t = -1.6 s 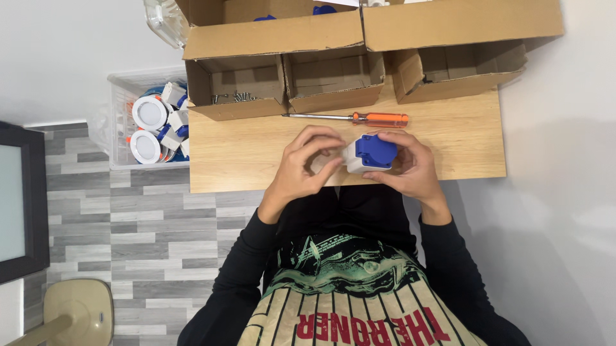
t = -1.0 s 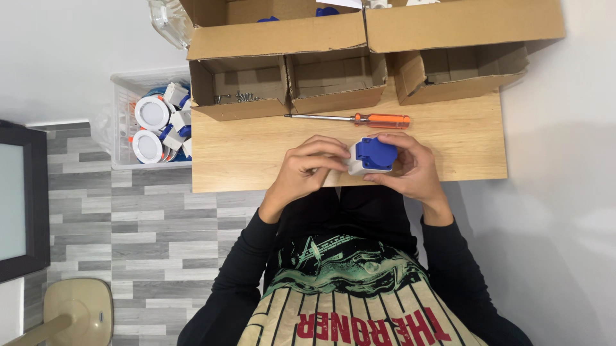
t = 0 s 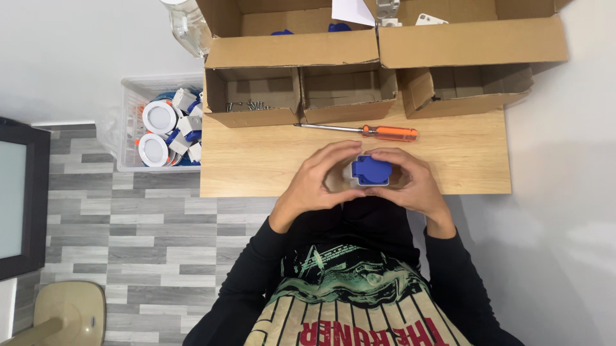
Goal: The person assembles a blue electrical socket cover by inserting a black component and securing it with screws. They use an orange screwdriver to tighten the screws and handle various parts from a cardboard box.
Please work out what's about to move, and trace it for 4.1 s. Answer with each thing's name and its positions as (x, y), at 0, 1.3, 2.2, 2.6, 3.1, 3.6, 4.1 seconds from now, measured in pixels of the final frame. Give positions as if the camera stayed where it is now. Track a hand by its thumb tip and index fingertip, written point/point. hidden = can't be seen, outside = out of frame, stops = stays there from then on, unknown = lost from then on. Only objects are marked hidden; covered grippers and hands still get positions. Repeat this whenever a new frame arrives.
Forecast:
blue and white electrical socket: (371, 171) (365, 170) (361, 162) (360, 163) (361, 166) (363, 171) (363, 171)
orange screwdriver: (371, 131) (383, 134) (311, 82) (287, 84) (300, 81) (385, 135) (398, 183)
small metal screw: hidden hidden hidden hidden (234, 75) (278, 122) (300, 179)
left hand: (367, 195)/(363, 149) (360, 187)/(360, 154) (353, 175)/(352, 139) (350, 170)/(350, 140) (352, 188)/(350, 146) (277, 154)/(264, 131) (303, 181)/(302, 172)
right hand: (365, 192)/(372, 157) (399, 146)/(406, 131) (337, 99)/(345, 91) (308, 98)/(314, 96) (332, 101)/(340, 82) (427, 150)/(452, 134) (437, 190)/(457, 175)

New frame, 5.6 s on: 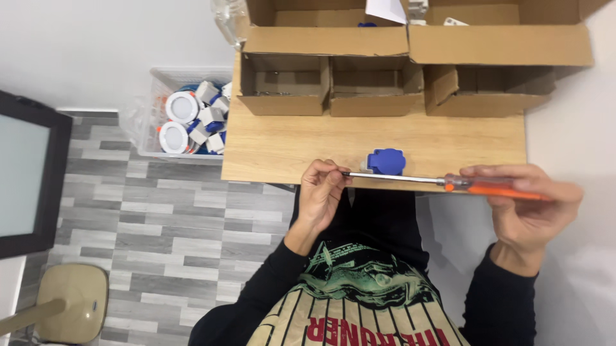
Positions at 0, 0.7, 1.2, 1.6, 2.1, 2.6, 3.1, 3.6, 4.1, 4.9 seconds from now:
orange screwdriver: (456, 183) (513, 166) (478, 162) (451, 161) (439, 158) (444, 167) (440, 168) (442, 165) (433, 173) (434, 170)
small metal screw: (345, 174) (400, 177) (392, 181) stops
left hand: (339, 173)/(335, 170) (369, 186)/(399, 148) (379, 188)/(396, 148) (387, 188)/(395, 148) (388, 187)/(402, 154) stops
right hand: (495, 196)/(523, 184) (596, 170)/(581, 140) (535, 164)/(588, 112) (481, 162)/(528, 125) (459, 166)/(483, 116) (425, 173)/(496, 128) (462, 192)/(481, 138) (452, 179)/(474, 136) (426, 193)/(453, 157) (457, 185)/(461, 146)

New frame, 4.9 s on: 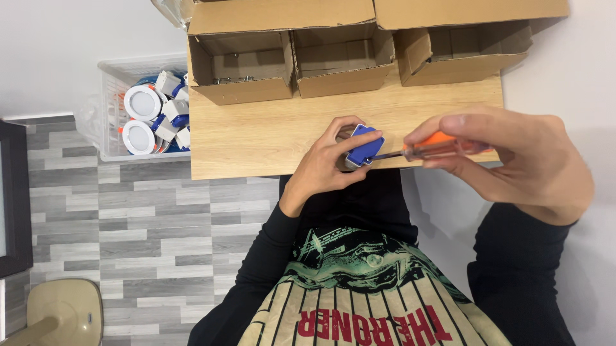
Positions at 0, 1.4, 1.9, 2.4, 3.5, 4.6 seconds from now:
blue and white electrical socket: (364, 146) (364, 147) (358, 144) (355, 140) (349, 141) (362, 153)
orange screwdriver: (412, 152) (415, 145) (420, 145) (420, 83) (302, 47) (453, 153)
small metal screw: hidden hidden hidden hidden (210, 48) (320, 154)
left hand: (366, 168)/(379, 134) (367, 168)/(379, 136) (369, 170)/(375, 134) (370, 167)/(374, 131) (366, 168)/(364, 125) (323, 158)/(317, 150)
right hand: (437, 164)/(439, 124) (389, 136)/(443, 130) (437, 150)/(434, 129) (473, 85)/(457, 63) (338, 56)/(357, 29) (508, 160)/(550, 147)

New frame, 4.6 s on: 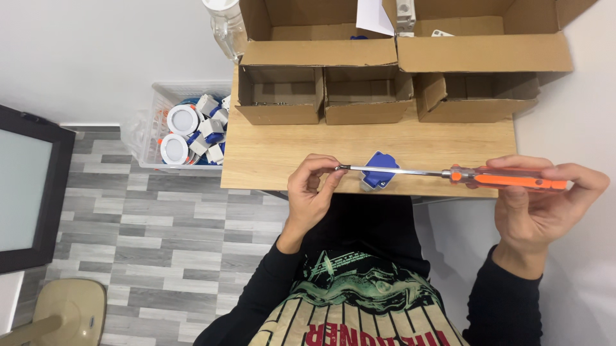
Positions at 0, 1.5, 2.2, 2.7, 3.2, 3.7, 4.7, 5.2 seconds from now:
orange screwdriver: (463, 175) (498, 144) (454, 121) (458, 126) (453, 128) (451, 133) (448, 135) (445, 137)
small metal screw: (341, 167) (403, 166) (412, 154) (411, 160) (416, 156) stops
left hand: (343, 172)/(338, 164) (407, 196)/(392, 143) (396, 189)/(393, 145) (393, 189)/(396, 151) stops
right hand: (513, 184)/(552, 174) (567, 135)/(576, 102) (473, 117)/(510, 62) (421, 125)/(498, 66) (463, 134)/(492, 69) (438, 135)/(474, 83) (477, 143)/(445, 85) (413, 143)/(448, 98)

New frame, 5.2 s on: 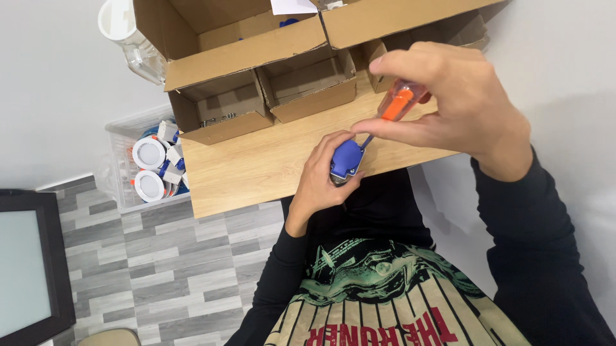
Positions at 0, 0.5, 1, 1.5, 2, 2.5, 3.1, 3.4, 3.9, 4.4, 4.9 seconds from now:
orange screwdriver: (384, 117) (381, 121) (379, 120) (380, 120) (380, 122) (383, 115) (376, 126) (373, 121) (374, 115) (380, 107) (375, 83)
left hand: (363, 173)/(354, 136) (364, 173)/(354, 137) (364, 174)/(353, 137) (363, 174)/(353, 137) (363, 174)/(353, 137) (364, 172)/(353, 135) (367, 174)/(353, 134) (367, 174)/(352, 134) (369, 168)/(346, 133) (368, 167)/(343, 132) (364, 169)/(341, 133)
right hand: (355, 132)/(374, 76) (384, 129)/(372, 76) (354, 138)/(368, 70) (372, 129)/(372, 75) (389, 119)/(367, 74) (360, 107)/(374, 75) (394, 121)/(359, 79) (358, 132)/(361, 73) (339, 97)/(379, 54) (370, 82)/(400, 50) (421, 76)/(422, 54)

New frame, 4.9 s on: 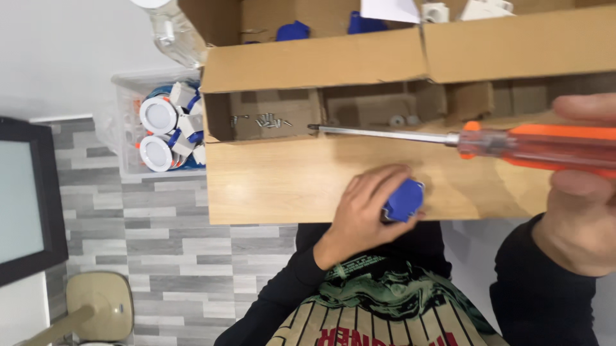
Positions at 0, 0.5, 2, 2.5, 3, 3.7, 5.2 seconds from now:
orange screwdriver: (484, 141) (344, 112) (486, 198) (490, 274) (488, 324) (474, 317) (328, 323)
small metal screw: hidden hidden (330, 163) (344, 256) (349, 310) (364, 332) (364, 344)
left hand: (421, 217)/(408, 174) (414, 201)/(401, 166) (337, 214)/(329, 176) (346, 261)/(341, 249) (347, 306)/(345, 307) (365, 334)/(364, 334) (340, 306)/(291, 327)
right hand: (577, 174)/(559, 118) (383, 136)/(390, 104) (552, 221)/(544, 198) (547, 301)/(590, 292) outside/(582, 344) (516, 326)/(566, 316) (396, 234)/(398, 173)

